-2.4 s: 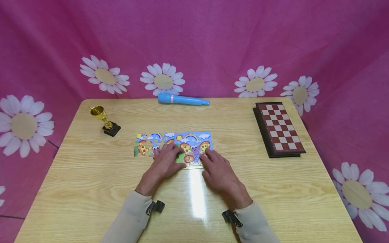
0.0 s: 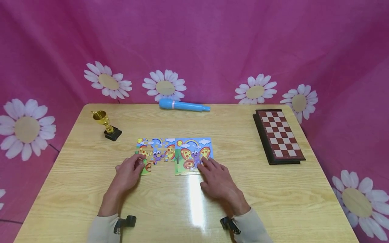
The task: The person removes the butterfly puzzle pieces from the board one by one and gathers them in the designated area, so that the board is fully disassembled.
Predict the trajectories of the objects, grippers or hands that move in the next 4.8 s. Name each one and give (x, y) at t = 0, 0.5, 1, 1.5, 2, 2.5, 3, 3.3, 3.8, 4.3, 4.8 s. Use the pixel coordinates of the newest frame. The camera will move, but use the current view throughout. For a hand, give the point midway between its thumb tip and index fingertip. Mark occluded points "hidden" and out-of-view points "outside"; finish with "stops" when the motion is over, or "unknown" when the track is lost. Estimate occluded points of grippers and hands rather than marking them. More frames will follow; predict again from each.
green corner puzzle piece with wing edge: (146, 168) (140, 169) (142, 170) (138, 170) stops
puzzle piece with purple butterfly body: (193, 167) (193, 167) (193, 167) (193, 167) (193, 167) (194, 166) (194, 166) (193, 166) (193, 165) (185, 163) (171, 165)
left hand: (150, 159) (144, 160) (147, 158) (173, 158) (192, 163) (194, 163) (194, 163) (194, 163) (194, 163) (185, 160) (174, 161)

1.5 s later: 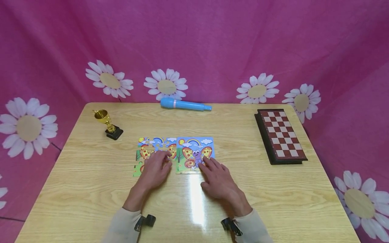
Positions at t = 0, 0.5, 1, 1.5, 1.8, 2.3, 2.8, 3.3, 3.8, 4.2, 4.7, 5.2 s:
puzzle piece with purple butterfly body: (194, 166) (194, 166) (195, 166) (195, 165) (195, 165) (195, 165) (186, 163) (172, 164) (158, 165) (157, 167) stops
left hand: (175, 158) (193, 163) (195, 163) (195, 163) (196, 163) (195, 163) (187, 160) (175, 160) (160, 160) (158, 161) (171, 158) (189, 161)

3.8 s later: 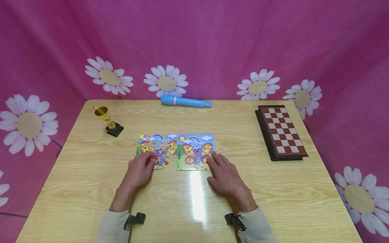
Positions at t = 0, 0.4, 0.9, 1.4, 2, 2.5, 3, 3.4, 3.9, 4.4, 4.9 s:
corner puzzle piece with round orange wing: (205, 162) (205, 162) (205, 162) (205, 162) (205, 162) (208, 162) (208, 161) (201, 160) (181, 160) (171, 164) (171, 165)
left hand: (161, 157) (158, 158) (172, 155) (189, 158) (202, 159) (206, 159) (207, 158) (202, 152) (182, 152) (174, 155) (175, 155)

